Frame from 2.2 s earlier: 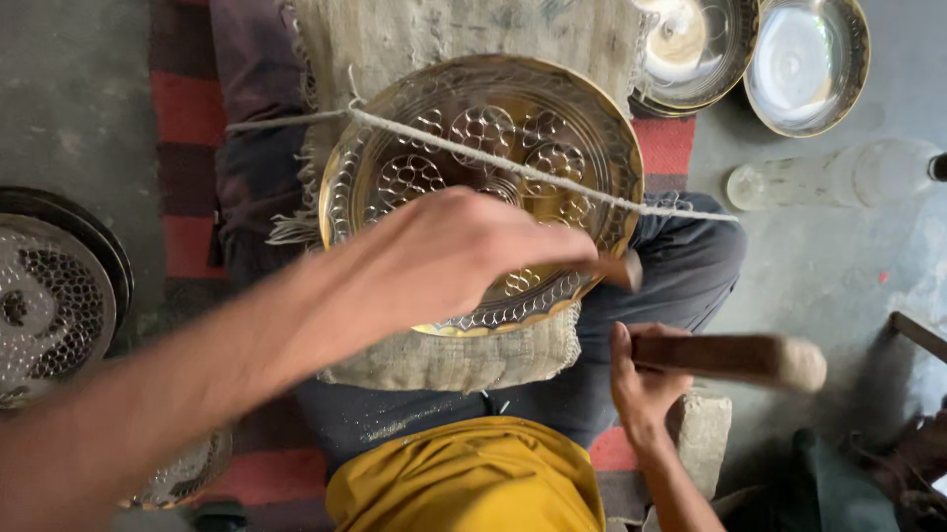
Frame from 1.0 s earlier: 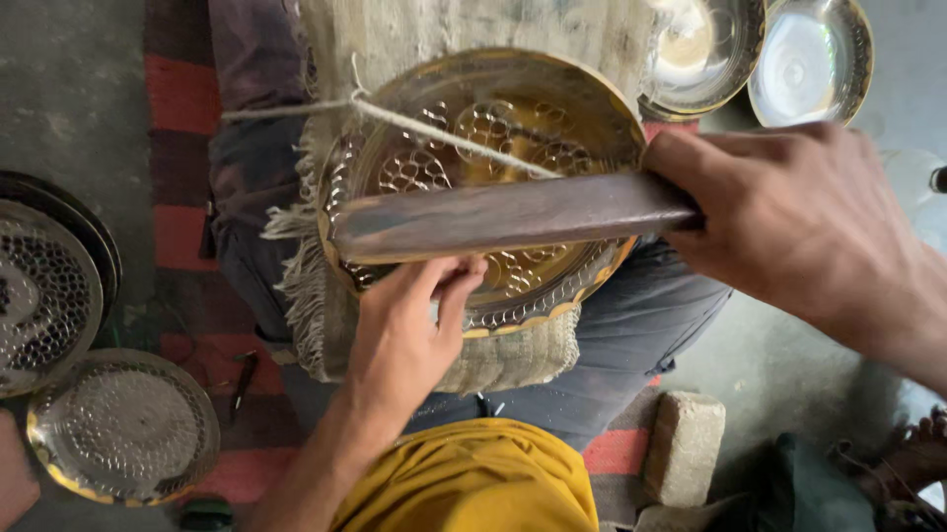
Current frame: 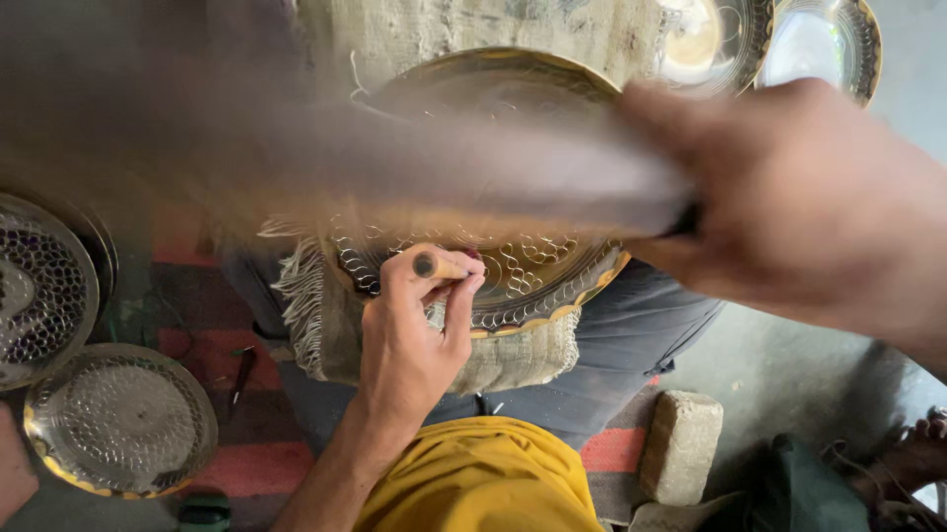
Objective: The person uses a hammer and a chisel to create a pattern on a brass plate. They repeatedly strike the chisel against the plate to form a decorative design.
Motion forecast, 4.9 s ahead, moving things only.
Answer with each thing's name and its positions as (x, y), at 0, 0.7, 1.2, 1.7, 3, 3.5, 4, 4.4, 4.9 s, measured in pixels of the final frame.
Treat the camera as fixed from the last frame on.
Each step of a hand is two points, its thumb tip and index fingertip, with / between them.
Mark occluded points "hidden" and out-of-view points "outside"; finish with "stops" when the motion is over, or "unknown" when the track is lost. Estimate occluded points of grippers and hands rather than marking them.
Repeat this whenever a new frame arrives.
dark wooden mallet stick: (355, 148) (614, 243) (754, 389) (774, 249) (789, 331) (736, 334) (735, 259) (876, 177) (575, 212)
small wooden-handled chisel: (442, 267) (540, 269) (578, 332) (603, 206) (611, 300) (606, 302) (588, 269) (550, 244) (494, 256)
left hand: (475, 277)/(453, 262) (493, 282)/(540, 249) (518, 292)/(555, 312) (502, 156)/(566, 139) (532, 262)/(607, 277) (540, 263)/(582, 281) (506, 245)/(605, 242) (503, 261)/(551, 221) (504, 265)/(517, 223)
right hand: (633, 233)/(643, 157) (676, 280)/(696, 248) (634, 335)/(651, 350) (622, 290)/(634, 294) (645, 301)/(669, 300) (634, 320)/(643, 338) (702, 277)/(731, 299) (744, 232)/(760, 233) (721, 226)/(735, 209)

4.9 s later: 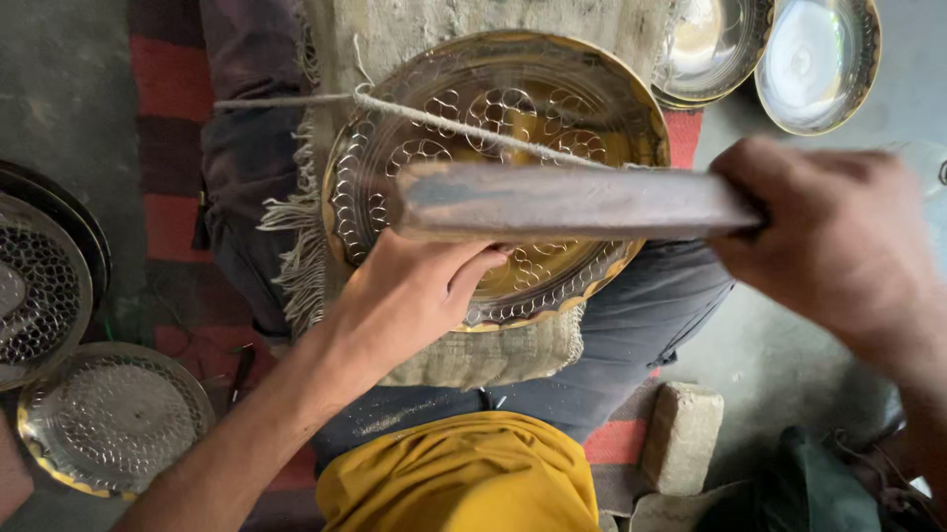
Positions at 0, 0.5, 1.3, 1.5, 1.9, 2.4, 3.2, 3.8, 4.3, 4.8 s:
dark wooden mallet stick: (577, 204) (657, 173) (650, 178) (584, 166) (594, 188) (780, 295) (831, 239) (603, 126) (496, 150) (805, 106)
small wooden-handled chisel: (497, 248) (500, 223) (503, 231) (490, 224) (538, 253) (590, 285) (525, 218) (493, 217) (469, 221) (546, 241)
left hand: (506, 258)/(521, 215) (503, 246)/(513, 198) (507, 237)/(534, 177) (499, 238)/(503, 186) (511, 247)/(534, 198) (502, 254)/(587, 260) (502, 242)/(521, 185) (480, 249)/(479, 213) (476, 249)/(466, 207) (485, 255)/(541, 225)
right hand: (724, 216)/(739, 199) (684, 252)/(722, 223) (733, 199)/(767, 165) (710, 159)/(750, 125) (692, 206)/(739, 154) (633, 316)/(654, 318) (677, 281)/(698, 274) (706, 184)/(738, 159) (665, 153)/(682, 113) (681, 253)/(698, 250)

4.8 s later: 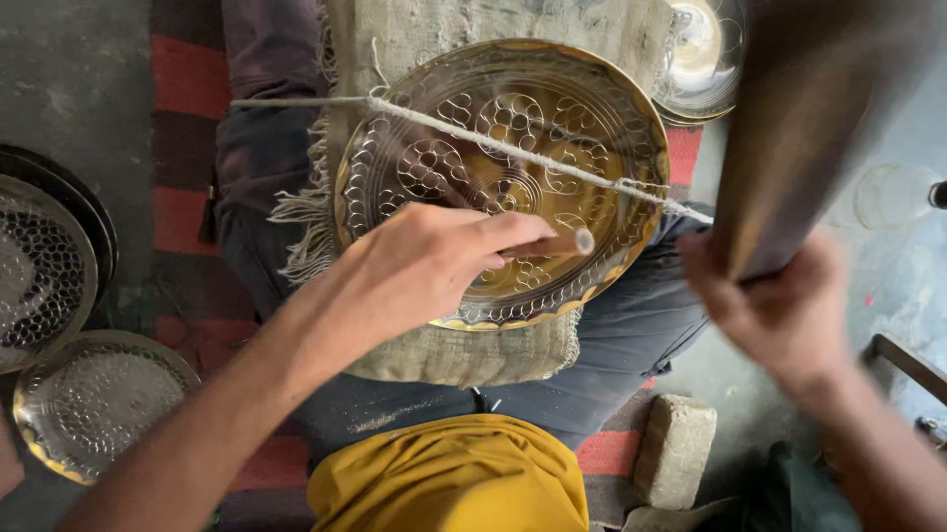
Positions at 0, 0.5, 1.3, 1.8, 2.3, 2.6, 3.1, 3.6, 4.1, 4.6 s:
dark wooden mallet stick: (799, 126) (637, 307) (775, 275) (665, 203) (480, 165) (472, 187) (557, 183) (686, 285) (661, 384) (771, 252)
small wooden-handled chisel: (546, 247) (569, 297) (523, 224) (523, 234) (446, 237) (426, 242) (505, 240) (569, 287) (565, 334) (505, 216)
left hand: (486, 258)/(542, 230) (493, 267)/(561, 272) (495, 244)/(528, 207) (483, 251)/(518, 206) (465, 253)/(445, 223) (462, 258)/(433, 238) (488, 265)/(497, 222) (475, 265)/(562, 263) (517, 287)/(540, 308) (488, 239)/(517, 192)
right hand: (677, 263)/(694, 261) (623, 316)/(643, 325) (664, 312)/(675, 319) (702, 269)/(737, 231) (663, 163)/(693, 138) (639, 175)/(617, 126) (686, 215)/(717, 178) (636, 315)/(659, 324) (603, 329)/(609, 348) (633, 296)/(645, 297)

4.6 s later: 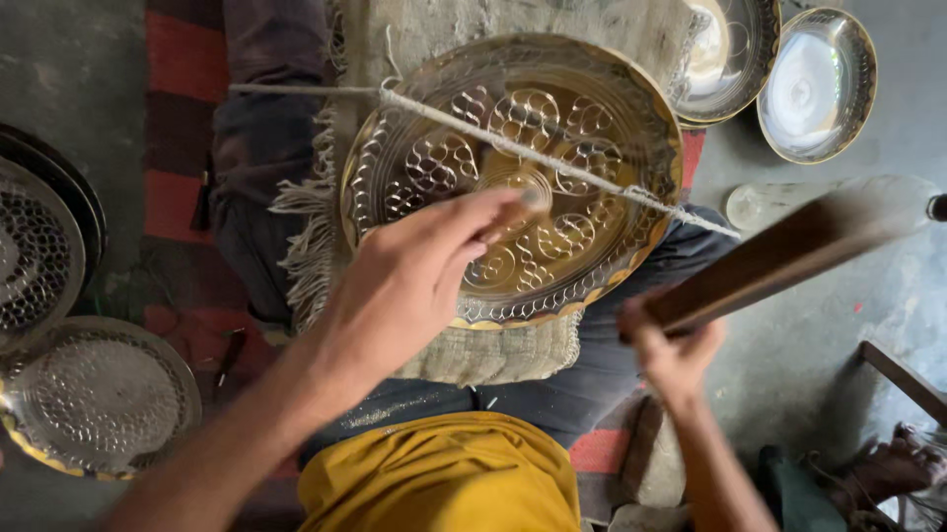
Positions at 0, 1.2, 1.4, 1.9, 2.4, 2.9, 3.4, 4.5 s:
dark wooden mallet stick: (769, 259) (475, 169) (380, 97) (490, 134) (687, 206) (735, 343) (725, 373) (645, 262)
small wooden-handled chisel: (511, 214) (433, 247) (431, 247) (483, 232) (542, 255) (570, 309) (585, 300) (560, 270)
left hand: (491, 236)/(524, 190) (462, 263)/(434, 239) (463, 261)/(439, 243) (482, 263)/(477, 232) (496, 266)/(542, 229) (488, 278)/(567, 285) (509, 281)/(590, 284) (492, 275)/(564, 253)
right hand: (631, 298)/(642, 298) (667, 178)/(669, 136) (634, 169)/(653, 112) (668, 191)/(680, 168) (663, 260)/(689, 260) (611, 334)/(630, 350) (616, 331)/(634, 338) (653, 301)/(686, 310)

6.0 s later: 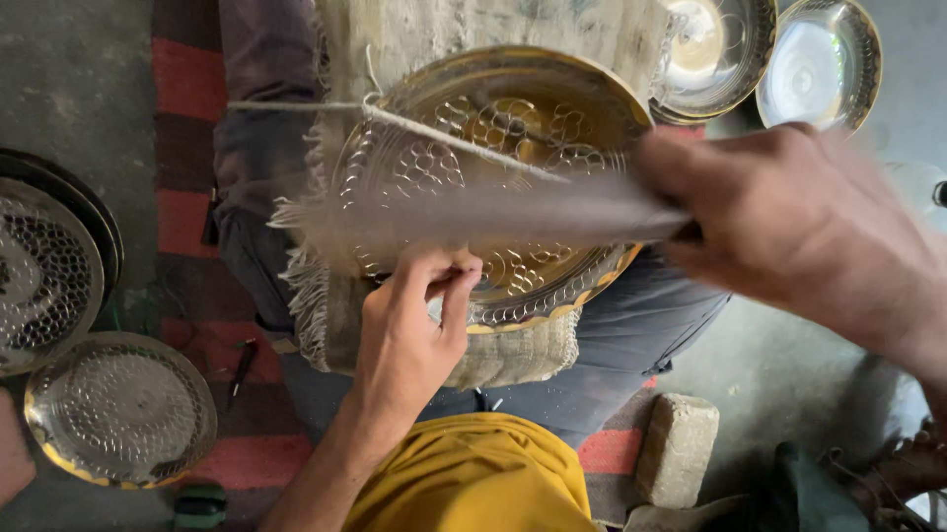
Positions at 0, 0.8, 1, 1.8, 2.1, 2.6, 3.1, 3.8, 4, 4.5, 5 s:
dark wooden mallet stick: (488, 216) (661, 261) (687, 305) (714, 319) (785, 287) (774, 213) (671, 122) (493, 178) (529, 201) (764, 280) (619, 332)
small wooden-handled chisel: (457, 263) (562, 281) (569, 306) (577, 290) (575, 298) (558, 266) (453, 258) (481, 249) (511, 255) (566, 297) (561, 326)
left hand: (472, 274)/(462, 244) (478, 283)/(554, 271) (482, 287)/(566, 290) (494, 280)/(578, 275) (490, 275)/(580, 277) (496, 279)/(547, 248) (474, 276)/(456, 247) (481, 274)/(478, 233) (492, 276)/(500, 237) (491, 290)/(562, 281) (504, 302)/(564, 307)
right hand: (682, 229)/(689, 193) (657, 303)/(674, 288) (623, 328)/(636, 350) (615, 326)/(618, 335) (653, 318)/(652, 331) (669, 297)/(685, 304) (690, 243)/(696, 167) (673, 198)/(681, 166) (683, 231)/(683, 181) (646, 318)/(658, 332) (608, 338)/(632, 350)

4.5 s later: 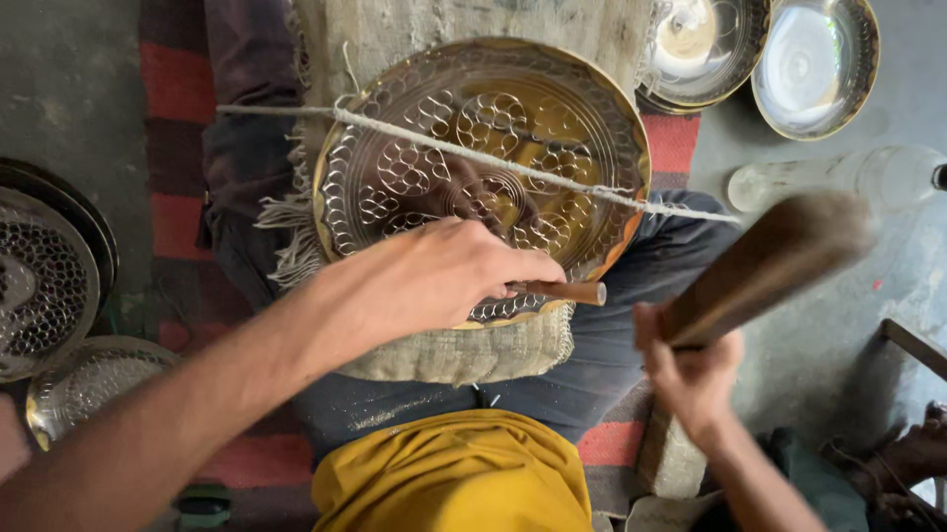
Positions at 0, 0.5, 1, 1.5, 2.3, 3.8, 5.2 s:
dark wooden mallet stick: (762, 269) (618, 324) (731, 281) (627, 275) (512, 166) (648, 211) (668, 207)
small wooden-handled chisel: (561, 291) (557, 320) (575, 295) (561, 279) (442, 251) (548, 262) (559, 251)
left hand: (486, 286)/(557, 275) (499, 297)/(559, 301) (487, 270)/(578, 270) (485, 265)/(565, 266) (470, 268)/(445, 238) (502, 281)/(543, 246) (485, 258)/(551, 234)
right hand: (644, 310)/(657, 324) (607, 331)/(631, 343) (636, 308)/(635, 321) (635, 308)/(665, 306) (664, 208)/(647, 147) (658, 275)/(683, 242) (672, 258)/(703, 242)

